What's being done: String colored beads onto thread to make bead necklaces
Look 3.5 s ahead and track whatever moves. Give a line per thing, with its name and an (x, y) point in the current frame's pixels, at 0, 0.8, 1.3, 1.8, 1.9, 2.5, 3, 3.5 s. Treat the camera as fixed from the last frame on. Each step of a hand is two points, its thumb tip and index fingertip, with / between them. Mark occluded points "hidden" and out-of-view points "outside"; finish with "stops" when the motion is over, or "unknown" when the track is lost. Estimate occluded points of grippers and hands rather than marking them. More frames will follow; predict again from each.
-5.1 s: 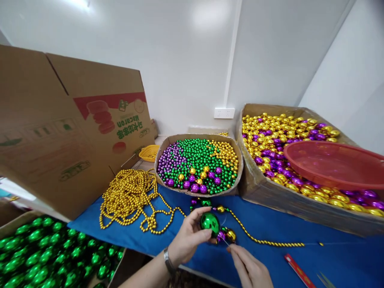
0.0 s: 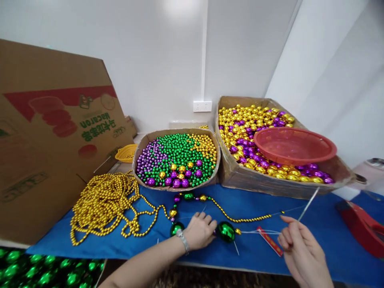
long threaded beading needle: (308, 205) (365, 216) (335, 215) (309, 214) (287, 201) (216, 217) (211, 225) (212, 227)
medium purple bead: hidden hidden hidden hidden hidden (192, 198) (194, 200) (197, 204)
left hand: (217, 238)/(215, 225) (199, 233)/(201, 211) (212, 231)/(214, 227) (206, 178)/(207, 176) (205, 174)/(206, 173) (190, 192)/(193, 189) (191, 196)/(193, 192) (195, 202)/(196, 196)
right hand: (289, 218)/(281, 217) (325, 221)/(317, 218) unknown

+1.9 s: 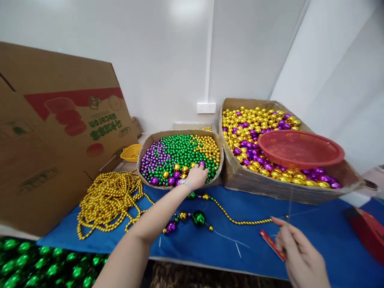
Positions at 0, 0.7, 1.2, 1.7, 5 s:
long threaded beading needle: (290, 204) (218, 218) (213, 225) (214, 227) hidden
medium purple bead: hidden (195, 198) (196, 200) (199, 204) hidden
left hand: (207, 175)/(208, 175) (193, 193)/(196, 189) (193, 197)/(195, 193) (198, 202)/(199, 196) (212, 213)/(214, 201)
right hand: (280, 228)/(271, 221) (235, 247)/(229, 238) (234, 252)/(226, 244) (233, 253)/(225, 245) unknown

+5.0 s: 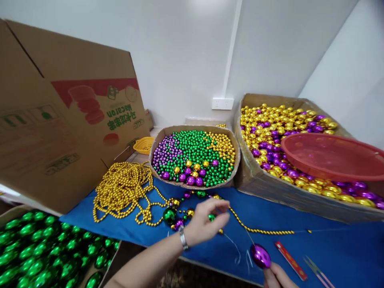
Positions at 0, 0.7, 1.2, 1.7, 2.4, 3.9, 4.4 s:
long threaded beading needle: hidden hidden (239, 208) (240, 212) (234, 207) (237, 216) (236, 217)
small green bead: hidden hidden (230, 186) (232, 196) (237, 212) (234, 212) (234, 214)
medium gold bead: hidden hidden hidden hidden (216, 177) (227, 200) (232, 205)
left hand: (228, 217)/(231, 204) (214, 167)/(218, 168) (229, 183)/(229, 183) (237, 197)/(235, 189) (214, 169)/(219, 169) (224, 192)/(230, 193) (232, 202)/(233, 198)

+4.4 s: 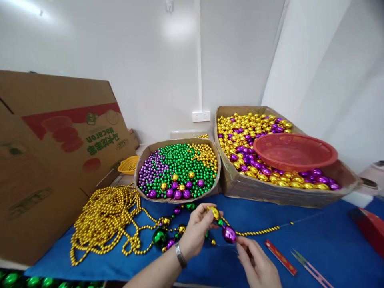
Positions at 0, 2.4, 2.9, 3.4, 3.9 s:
long threaded beading needle: (223, 226) (214, 226) (216, 225) (224, 238) (230, 226)
medium purple bead: (229, 234) (226, 243) (230, 242) (233, 250) (232, 262)
small green bead: (220, 222) (219, 231) (221, 230) (227, 240) hidden
medium gold bead: (214, 214) (211, 222) (213, 221) (222, 232) (231, 251)
small purple bead: hidden (168, 176) (201, 205) (216, 228) hidden
left hand: (213, 210)/(215, 206) (168, 175)/(169, 173) (200, 203)/(201, 200) (217, 224)/(216, 220) (244, 219)/(243, 221)

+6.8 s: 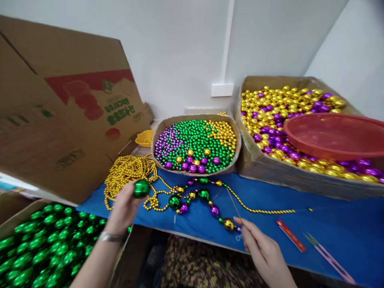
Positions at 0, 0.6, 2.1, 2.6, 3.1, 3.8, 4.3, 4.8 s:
long threaded beading needle: (234, 205) (219, 211) (228, 216) hidden hidden (240, 193) (240, 193) (245, 206)
large green bead: (141, 189) (199, 196) (217, 202) hidden hidden (252, 207) (253, 208) (251, 215)
small gold bead: hidden hidden hidden hidden (236, 152) (235, 179) (235, 181) (245, 204)
left hand: (134, 186)/(138, 182) (196, 190)/(200, 183) (222, 209)/(215, 188) (232, 156)/(232, 152) (237, 152)/(236, 153) (235, 176)/(232, 177) (235, 177)/(232, 179) (246, 196)/(244, 199)
right hand: (244, 230)/(235, 219) (239, 238)/(231, 229) (244, 230)/(234, 220) unknown

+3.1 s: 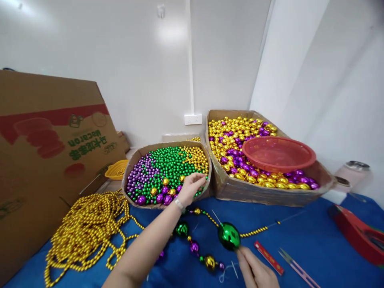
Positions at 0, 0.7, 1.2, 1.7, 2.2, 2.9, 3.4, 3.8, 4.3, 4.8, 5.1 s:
long threaded beading needle: hidden (214, 222) (215, 222) (222, 236) (217, 214) (213, 219) (214, 221) (216, 226) (217, 227) (216, 212) (218, 211)
large green bead: hidden (224, 237) (226, 238) (228, 246) (225, 252) stops
small gold bead: (206, 178) (206, 208) (207, 209) (220, 234) hidden hidden hidden hidden hidden hidden hidden
medium purple bead: hidden hidden hidden hidden hidden (195, 197) (199, 203) (205, 213) (205, 213) (226, 227) (228, 226)
left hand: (207, 178)/(207, 179) (205, 204)/(204, 206) (206, 205)/(205, 208) (220, 224)/(219, 228) (207, 193)/(211, 195) (194, 191)/(198, 188) (199, 198)/(202, 196) (207, 208)/(208, 204) (208, 211)/(209, 206) (204, 182)/(206, 181) (205, 181)/(206, 181)

